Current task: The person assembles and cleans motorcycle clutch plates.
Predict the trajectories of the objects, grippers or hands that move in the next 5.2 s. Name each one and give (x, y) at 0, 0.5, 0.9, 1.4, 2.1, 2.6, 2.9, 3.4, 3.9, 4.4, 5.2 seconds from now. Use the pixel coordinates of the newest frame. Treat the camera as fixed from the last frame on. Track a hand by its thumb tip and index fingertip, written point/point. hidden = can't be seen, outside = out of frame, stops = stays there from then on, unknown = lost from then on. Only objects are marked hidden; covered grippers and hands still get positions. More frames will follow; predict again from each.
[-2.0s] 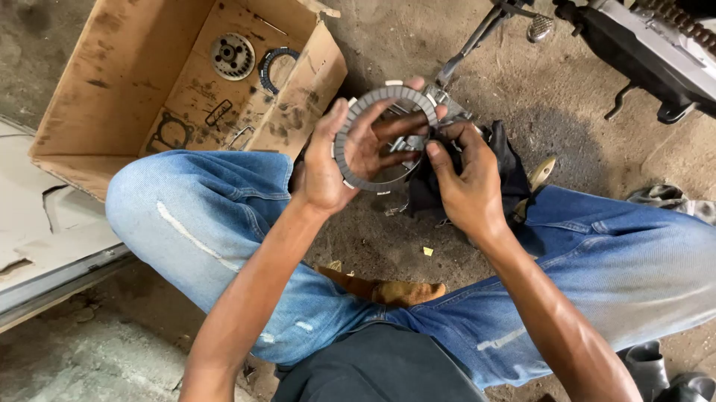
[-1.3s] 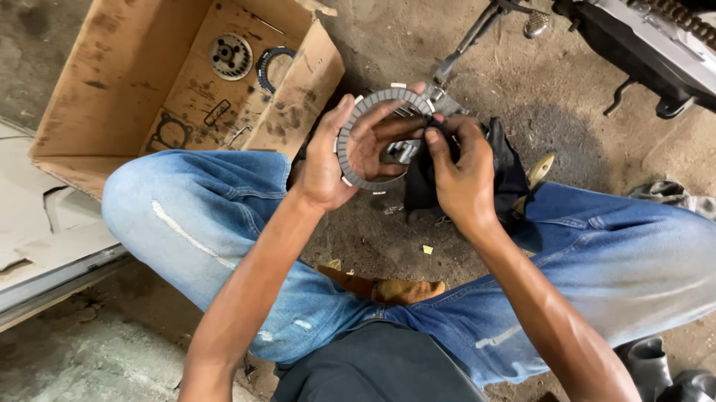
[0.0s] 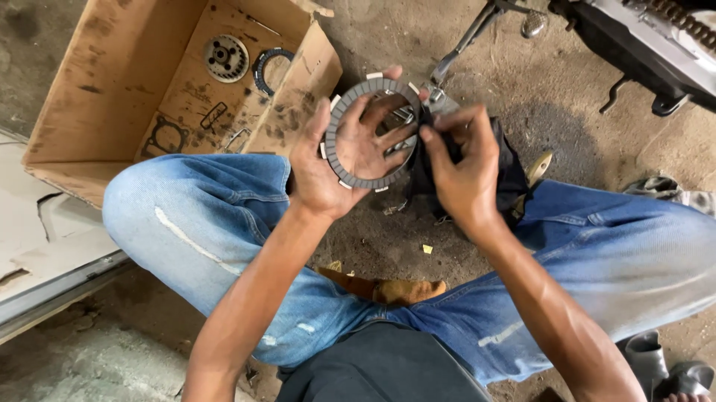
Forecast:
grey ring-shaped clutch friction plate: (374, 133) (373, 132) (373, 132) (376, 135) (380, 142) (383, 145) (375, 130) (373, 139) (389, 151) (375, 135) (370, 136)
small black wiping rag: (426, 162) (417, 182) (417, 187) (430, 162) (432, 156) (437, 154) (447, 171) (435, 179) (446, 157) (427, 189) (396, 188)
left hand: (319, 100)/(389, 78) (316, 102)/(387, 78) (315, 98)/(389, 79) (321, 100)/(398, 83) (328, 104)/(398, 90) (328, 110)/(395, 89) (310, 97)/(385, 68) (317, 96)/(394, 77) (349, 107)/(415, 105) (313, 104)/(388, 68) (313, 110)/(376, 70)
right hand: (425, 131)/(445, 125) (415, 157)/(431, 158) (413, 155)/(430, 156) (430, 137)/(447, 137) (431, 133)/(449, 137) (442, 125)/(459, 119) (463, 119)/(470, 118) (425, 153)/(447, 126) (448, 121)/(469, 120) (419, 151)/(428, 145) (386, 175)/(404, 149)

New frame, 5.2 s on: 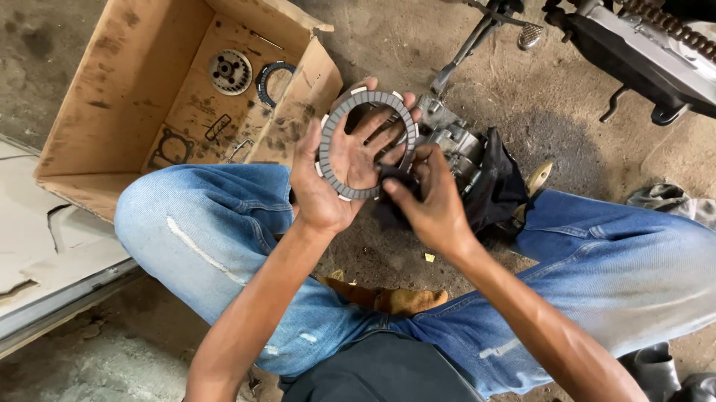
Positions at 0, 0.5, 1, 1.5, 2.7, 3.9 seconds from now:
small black wiping rag: (395, 195) (404, 188) (395, 196) (406, 189) (391, 211) (442, 181)
left hand: (311, 121)/(373, 81) (297, 114)/(369, 79) (292, 121)/(357, 75) (304, 117)/(366, 70) (297, 120)/(364, 75) (290, 109)/(379, 70)
right hand: (385, 183)/(402, 158) (400, 164)/(416, 149) (394, 172)/(409, 175) (405, 157)/(419, 161) (385, 191)/(398, 192) (452, 146)/(468, 132)

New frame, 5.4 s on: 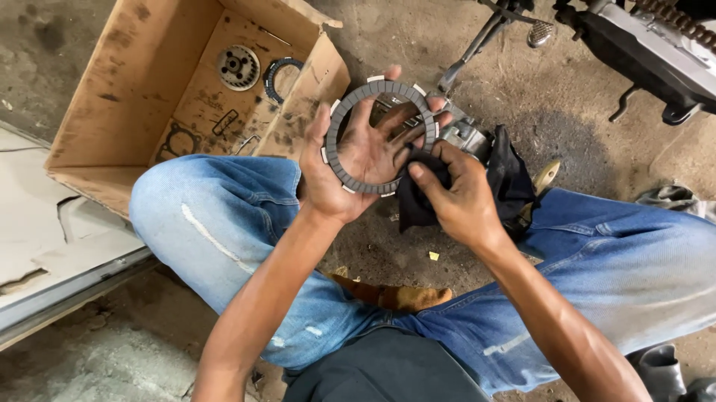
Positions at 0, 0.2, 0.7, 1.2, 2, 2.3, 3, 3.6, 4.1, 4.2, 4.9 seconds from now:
grey ring-shaped clutch friction plate: (380, 136) (377, 135) (376, 135) (381, 141) (378, 140) (388, 142) (359, 124) (368, 136) (372, 141) (373, 141) (371, 135)
small black wiping rag: (418, 192) (416, 204) (415, 202) (410, 198) (416, 185) (423, 166) (440, 173) (431, 174) (410, 195) (415, 199) (406, 203)
left hand: (317, 104)/(395, 74) (314, 105)/(392, 80) (315, 107)/(389, 79) (324, 115)/(397, 81) (318, 109)/(396, 80) (338, 110)/(409, 94) (292, 109)/(360, 63) (303, 115)/(377, 68) (318, 119)/(377, 70) (317, 119)/(375, 67) (313, 114)/(378, 76)
right hand: (412, 169)/(413, 159) (409, 174)/(409, 162) (403, 174)/(403, 158) (395, 172)/(400, 155) (414, 161)/(421, 156) (428, 143)/(433, 148) (449, 140)/(456, 142) (434, 150)/(445, 140) (404, 176)/(428, 180) (409, 169)/(432, 174) (398, 176)/(395, 167)

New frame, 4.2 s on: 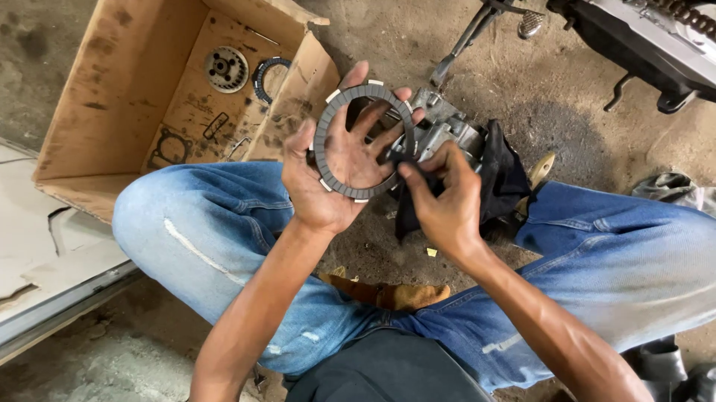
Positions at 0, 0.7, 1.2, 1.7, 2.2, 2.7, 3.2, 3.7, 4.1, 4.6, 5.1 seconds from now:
grey ring-shaped clutch friction plate: (364, 142) (361, 136) (363, 138) (360, 136) (373, 134) (382, 138) (375, 145) (355, 131) (366, 140) stops
small black wiping rag: (411, 199) (402, 203) (399, 199) (400, 189) (412, 184) (423, 179) (421, 190) (443, 174) (406, 192) (405, 199) (400, 210)
left hand: (304, 123)/(363, 66) (300, 117)/(366, 75) (301, 116)/(364, 80) (290, 124)/(358, 78) (311, 134)/(370, 81) (320, 121)/(370, 84) (324, 124)/(372, 87) (310, 127)/(351, 51) (332, 149)/(366, 70) (340, 138)/(371, 71) (332, 133)/(371, 72)
right hand: (403, 168)/(427, 173) (392, 176)/(390, 166) (393, 172)/(383, 164) (397, 168)/(395, 164) (417, 152)/(415, 156) (428, 151)/(423, 163) (427, 154)/(429, 177) (446, 136)/(459, 133) (402, 160)/(420, 161) (406, 155)/(415, 160) (392, 176)/(409, 184)

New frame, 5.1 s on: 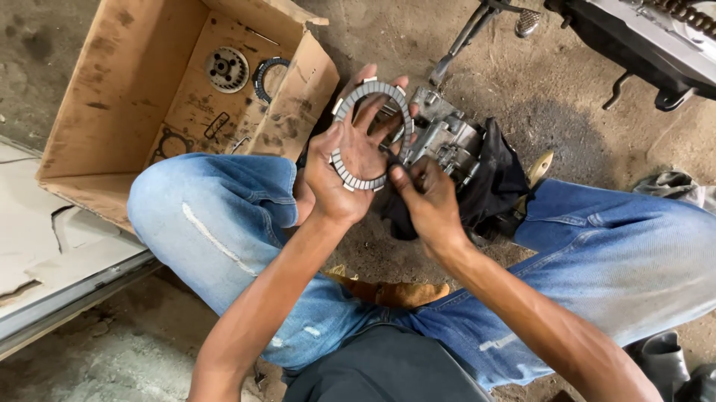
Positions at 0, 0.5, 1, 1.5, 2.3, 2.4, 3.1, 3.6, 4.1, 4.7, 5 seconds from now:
grey ring-shaped clutch friction plate: (373, 135) (377, 141) (369, 132) (357, 125) (341, 133) (342, 132) (333, 130) (339, 131) (335, 128) (338, 133) (351, 138)
small black wiping rag: (401, 207) (427, 171) (421, 161) (409, 167) (377, 190) (372, 193) (375, 198) (380, 195) (351, 201) (391, 172) (403, 161)
left hand: (335, 128)/(372, 69) (339, 127)/(385, 76) (311, 103)/(373, 58) (299, 104)/(347, 60) (301, 120)/(330, 73) (303, 118)/(329, 71) (279, 126)/(315, 62) (289, 125)/(327, 69) (290, 122)/(314, 76) (275, 119)/(322, 66) (293, 115)/(346, 71)
right hand: (392, 173)/(409, 181) (421, 136)/(437, 141) (434, 135)/(439, 139) (405, 148)/(408, 133) (381, 187)/(383, 141) (375, 195)/(371, 154) (384, 197)/(366, 162) (388, 183)/(377, 145) (356, 210)/(345, 173) (394, 199)/(372, 162) (409, 177)/(396, 142)

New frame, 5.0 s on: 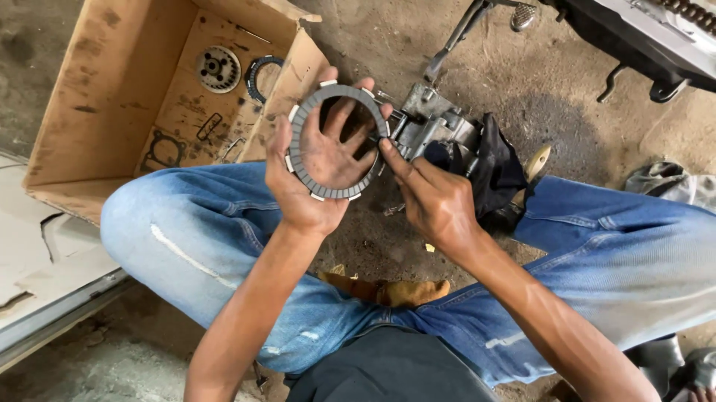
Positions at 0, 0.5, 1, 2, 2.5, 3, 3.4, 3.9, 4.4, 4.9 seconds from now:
grey ring-shaped clutch friction plate: (338, 141) (337, 145) (362, 162) (369, 154) (370, 146) (378, 134) (390, 121) (377, 134) (367, 138) (366, 143)
small black wiping rag: (394, 162) (396, 185) (415, 140) (388, 187) (385, 200) (376, 238) (400, 193) (382, 233) (390, 200) (383, 196)
left hand: (275, 119)/(331, 70) (275, 116)/(335, 75) (318, 123)/(378, 99) (350, 140)/(390, 96) (366, 146)/(394, 93) (368, 147)/(395, 92) (385, 139)/(405, 91) (361, 140)/(391, 95) (336, 118)/(388, 81) (335, 123)/(385, 84)
right hand: (401, 178)/(385, 142) (414, 184)/(383, 155) (422, 164)/(393, 124) (400, 184)/(383, 158) (394, 197)/(378, 168) (382, 202)/(370, 176) (415, 180)/(392, 145) (377, 206)/(361, 187) (386, 200)/(372, 172) (392, 198)/(372, 172)

